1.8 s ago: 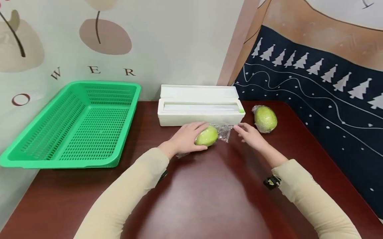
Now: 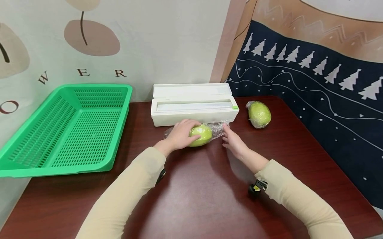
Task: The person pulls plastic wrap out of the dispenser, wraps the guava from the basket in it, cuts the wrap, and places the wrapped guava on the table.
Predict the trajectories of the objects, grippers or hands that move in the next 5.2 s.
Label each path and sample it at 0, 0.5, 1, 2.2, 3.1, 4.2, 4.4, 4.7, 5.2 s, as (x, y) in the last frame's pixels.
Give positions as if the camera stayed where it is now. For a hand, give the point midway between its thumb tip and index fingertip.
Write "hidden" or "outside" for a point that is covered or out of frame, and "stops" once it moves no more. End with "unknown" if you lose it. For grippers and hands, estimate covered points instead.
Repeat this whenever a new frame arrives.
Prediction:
green guava in plastic wrap: (200, 135) (197, 136) (197, 139) stops
left hand: (196, 130) (191, 127) (189, 130) (189, 131) (188, 130) (180, 125) (187, 127) (191, 128) (192, 129)
right hand: (219, 126) (216, 118) (217, 118) (193, 123) (195, 133) (195, 143) (194, 144) stops

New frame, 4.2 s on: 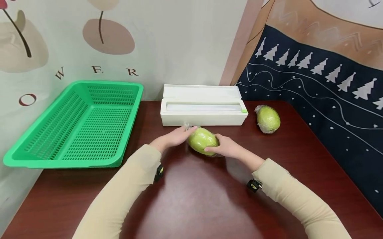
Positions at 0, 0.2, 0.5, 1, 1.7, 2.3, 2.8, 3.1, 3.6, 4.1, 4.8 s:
green guava in plastic wrap: (203, 141) (203, 142) (204, 142) (205, 143) (203, 141) (203, 141) (204, 141) (204, 142) (202, 141) (222, 138) hidden
left hand: (189, 126) (196, 128) (200, 130) (201, 130) (195, 138) (193, 139) (193, 133) (193, 138) (192, 134) (211, 133) unknown
right hand: (203, 144) (202, 146) (202, 147) (202, 147) (204, 143) (205, 140) (208, 132) (210, 131) (206, 134) (225, 132) unknown

